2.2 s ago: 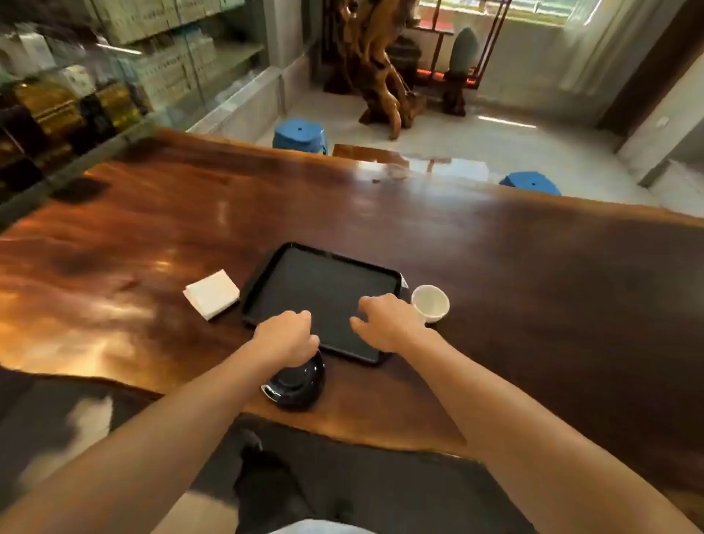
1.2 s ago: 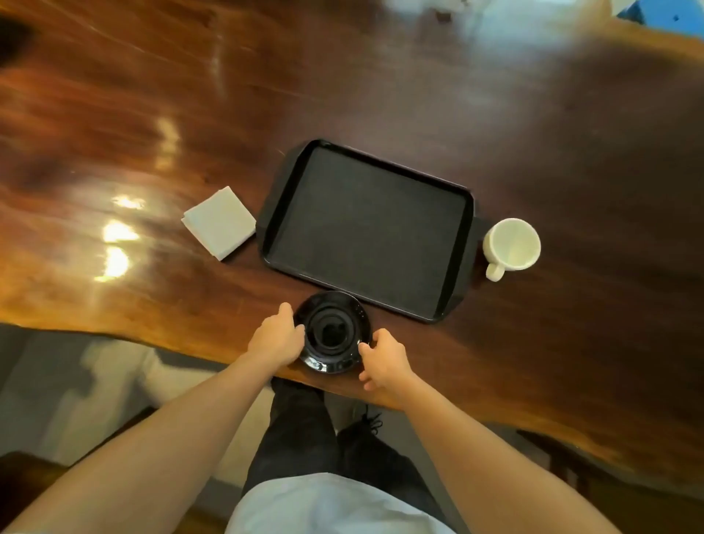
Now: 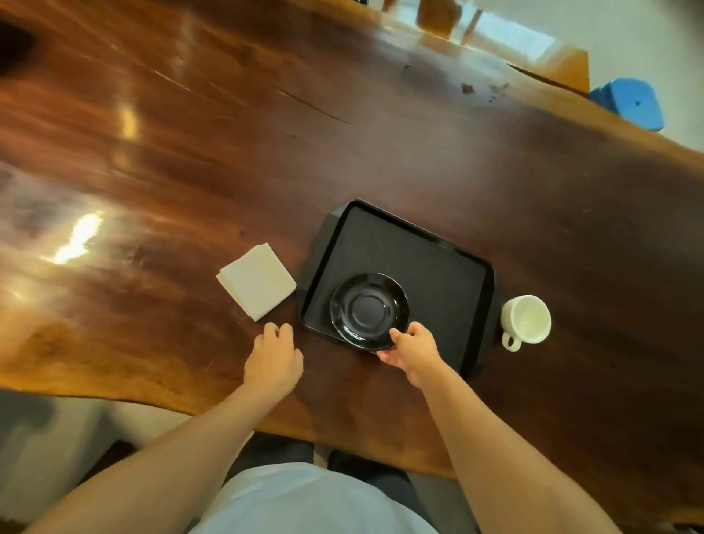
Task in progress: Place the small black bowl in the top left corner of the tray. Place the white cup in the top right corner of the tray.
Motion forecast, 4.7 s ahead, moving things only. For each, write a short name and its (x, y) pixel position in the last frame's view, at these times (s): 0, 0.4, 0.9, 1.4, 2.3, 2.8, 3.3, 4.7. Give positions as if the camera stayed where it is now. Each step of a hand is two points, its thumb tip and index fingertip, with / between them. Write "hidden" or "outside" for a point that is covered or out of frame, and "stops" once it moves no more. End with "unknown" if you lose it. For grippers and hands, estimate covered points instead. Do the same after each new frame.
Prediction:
small shallow black bowl: (370, 310) (377, 272) (375, 253) (373, 247) (370, 253) stops
white cup with handle: (526, 319) (526, 319) (526, 319) (526, 319) (526, 319) (526, 319) (526, 319) (520, 302)
left hand: (300, 347)/(291, 333) (337, 373)/(276, 326) (341, 370)/(273, 327) (343, 371)/(276, 326) (343, 370)/(277, 326) (344, 370)/(277, 327) (348, 376)/(282, 325) (372, 386)/(303, 333)
right hand: (393, 333)/(404, 334) (393, 298)/(401, 293) (395, 277)/(395, 271) (392, 274)/(395, 269) (392, 268)/(390, 271) (392, 266)/(389, 272) (500, 312)/(492, 315) (517, 326)/(515, 325)

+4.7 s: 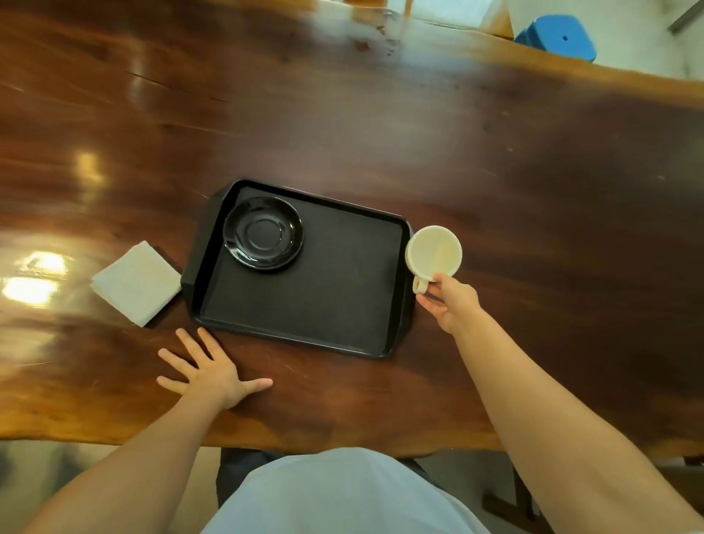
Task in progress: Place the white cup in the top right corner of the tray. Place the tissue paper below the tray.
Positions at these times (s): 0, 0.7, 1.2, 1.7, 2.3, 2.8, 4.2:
white cup with handle: (433, 253) (349, 235) (351, 241) stops
folded white tissue paper: (136, 283) (136, 283) (136, 283) (136, 283) (136, 283) (139, 285) (262, 317)
right hand: (431, 279)/(434, 279) (352, 257)/(360, 259) (351, 263)/(359, 266) (356, 258)/(372, 264) (174, 271)/(186, 252) (148, 279)/(165, 259) (269, 341)/(264, 306)

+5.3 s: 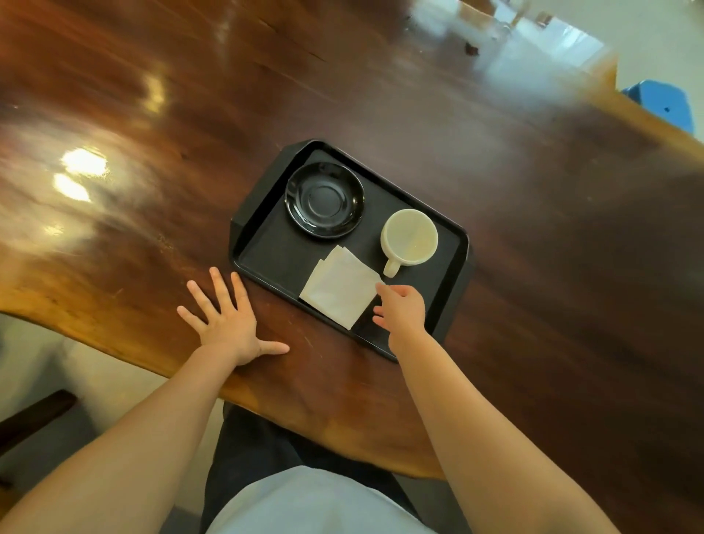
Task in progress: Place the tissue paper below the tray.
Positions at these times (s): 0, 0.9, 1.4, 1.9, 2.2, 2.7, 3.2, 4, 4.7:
small shallow black bowl: (324, 199) (324, 199) (324, 199) (324, 199) (324, 199) (324, 189) (327, 184) stops
white cup with handle: (409, 238) (420, 236) (443, 239) stops
folded white tissue paper: (341, 286) (339, 290) (339, 290) (339, 290) (339, 290) (339, 290) (339, 290) (358, 272) (349, 281)
left hand: (297, 341)/(229, 276) (324, 337)/(258, 296) (323, 338)/(258, 296) (323, 334)/(257, 295) (321, 330)/(259, 295) (314, 325)/(261, 299) (312, 326)/(260, 298) stops
right hand: (379, 285)/(382, 289) (404, 261)/(395, 267) (423, 263)/(417, 268) (388, 260)/(380, 266) (329, 234)/(323, 245) (330, 228)/(336, 229) (345, 251)/(354, 239) (377, 274)/(377, 274) (368, 289)/(373, 291)

